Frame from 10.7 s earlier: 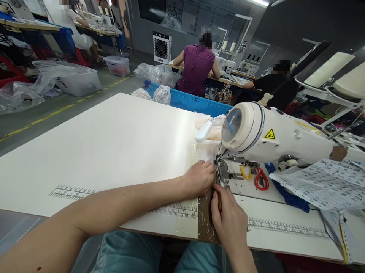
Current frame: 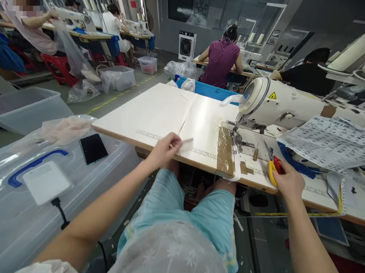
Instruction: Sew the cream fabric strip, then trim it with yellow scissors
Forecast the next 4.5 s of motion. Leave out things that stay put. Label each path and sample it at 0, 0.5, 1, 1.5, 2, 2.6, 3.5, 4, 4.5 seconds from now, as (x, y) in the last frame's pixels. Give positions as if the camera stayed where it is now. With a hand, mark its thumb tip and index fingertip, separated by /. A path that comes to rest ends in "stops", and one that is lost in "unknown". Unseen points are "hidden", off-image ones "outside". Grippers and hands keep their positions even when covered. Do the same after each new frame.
scissors with yellow and red handles: hidden (272, 168) (231, 204) (217, 197) (214, 202) (210, 203) hidden hidden hidden
cream fabric strip: (185, 125) (192, 136) (194, 133) (190, 135) (191, 128) (191, 132) (193, 158) (195, 148) (189, 148)
left hand: (183, 144)/(180, 144) (189, 192)/(186, 196) (203, 173)/(199, 181) (196, 174)/(192, 184) (194, 170)/(191, 182) (195, 176)/(188, 188) (200, 121)/(202, 115) (191, 113)/(190, 120) (178, 184)/(175, 190)

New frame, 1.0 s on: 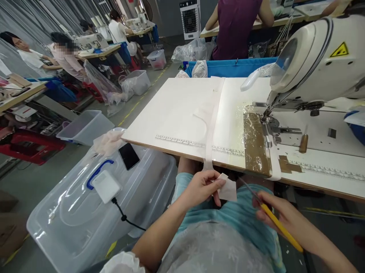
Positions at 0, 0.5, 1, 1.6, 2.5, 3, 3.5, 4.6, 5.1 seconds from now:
scissors with yellow and red handles: (268, 212) (249, 202) (246, 205) (241, 206) hidden hidden hidden (229, 202) (225, 201)
cream fabric strip: (210, 133) (208, 134) (208, 126) (208, 130) (216, 155) (215, 147) (209, 147) (208, 136) (208, 132)
left hand: (228, 180)/(224, 187) (220, 180)/(217, 188) (217, 175)/(216, 185) (218, 182)/(214, 192) (218, 113)/(219, 105) (205, 108)/(205, 116) (202, 189)/(201, 192) (202, 192)/(205, 200) (202, 189)/(205, 199)
right hand: (253, 213)/(260, 213) (236, 206)/(249, 206) (234, 205)/(245, 207) (229, 204)/(243, 208) unknown

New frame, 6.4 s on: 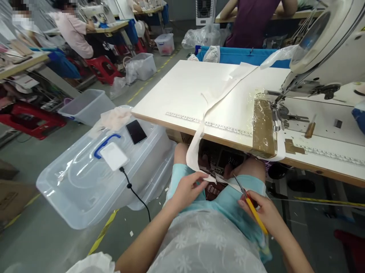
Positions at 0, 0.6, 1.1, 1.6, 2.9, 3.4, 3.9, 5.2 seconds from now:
scissors with yellow and red handles: (250, 203) (252, 208) (245, 200) (241, 205) hidden hidden (298, 225) (239, 193)
cream fabric strip: (210, 112) (217, 115) (213, 114) (212, 116) (219, 137) (244, 137) (216, 122) (230, 123)
left hand: (206, 179)/(208, 177) (232, 185)/(226, 188) (224, 178)/(219, 183) (222, 185)/(218, 189) (234, 99)/(234, 92) (232, 86)/(229, 95) (214, 167)/(212, 172) (218, 172)/(214, 179)
right hand: (237, 199)/(245, 207) (238, 209)/(249, 214) (231, 200)/(246, 204) (228, 204)/(246, 209) unknown

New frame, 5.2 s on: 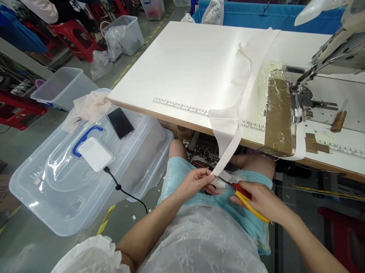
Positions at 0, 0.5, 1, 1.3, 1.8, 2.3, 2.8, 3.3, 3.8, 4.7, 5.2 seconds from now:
scissors with yellow and red handles: (242, 195) (241, 194) (237, 192) (242, 196) (262, 208) (253, 199) (256, 198) (247, 194) (244, 192) (258, 199) (255, 200)
cream fabric strip: (237, 114) (237, 114) (238, 113) (238, 109) (231, 96) (213, 101) (214, 105) (213, 104) (212, 106) (218, 99) (207, 123)
left hand: (219, 176)/(215, 181) (221, 175)/(216, 180) (222, 177)/(215, 182) (208, 158)/(205, 151) (188, 154)/(190, 155) (227, 175)/(225, 176) (231, 171)/(227, 174) (225, 171)/(221, 177) (223, 171)/(219, 178) (231, 134)/(230, 126) (225, 79)/(224, 85)
right hand: (231, 195)/(247, 199) (232, 193)/(247, 197) (229, 190)/(243, 194) (232, 193)/(245, 198) (249, 202)/(253, 209) (241, 195)/(247, 201) (243, 194)/(246, 200) (233, 195)/(247, 198) (232, 192)/(248, 197) (242, 189)/(245, 193) unknown

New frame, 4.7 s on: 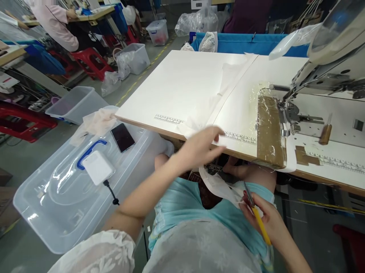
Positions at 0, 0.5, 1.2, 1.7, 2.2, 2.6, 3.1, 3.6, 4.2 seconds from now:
scissors with yellow and red handles: (256, 214) (253, 216) (249, 219) (236, 203) (232, 200) (232, 199) (238, 205) (265, 215) (245, 209)
cream fabric strip: (213, 115) (205, 136) (218, 122) (216, 123) (217, 124) (217, 124) (219, 123) (227, 113) (218, 117)
left hand: (225, 148)/(224, 140) (218, 99)/(217, 104) (210, 184)/(210, 188) (204, 183)/(204, 191) (205, 184)/(205, 191) (206, 185)/(206, 192) (198, 168)/(198, 161) (186, 165)/(186, 167) (216, 185)/(213, 192)

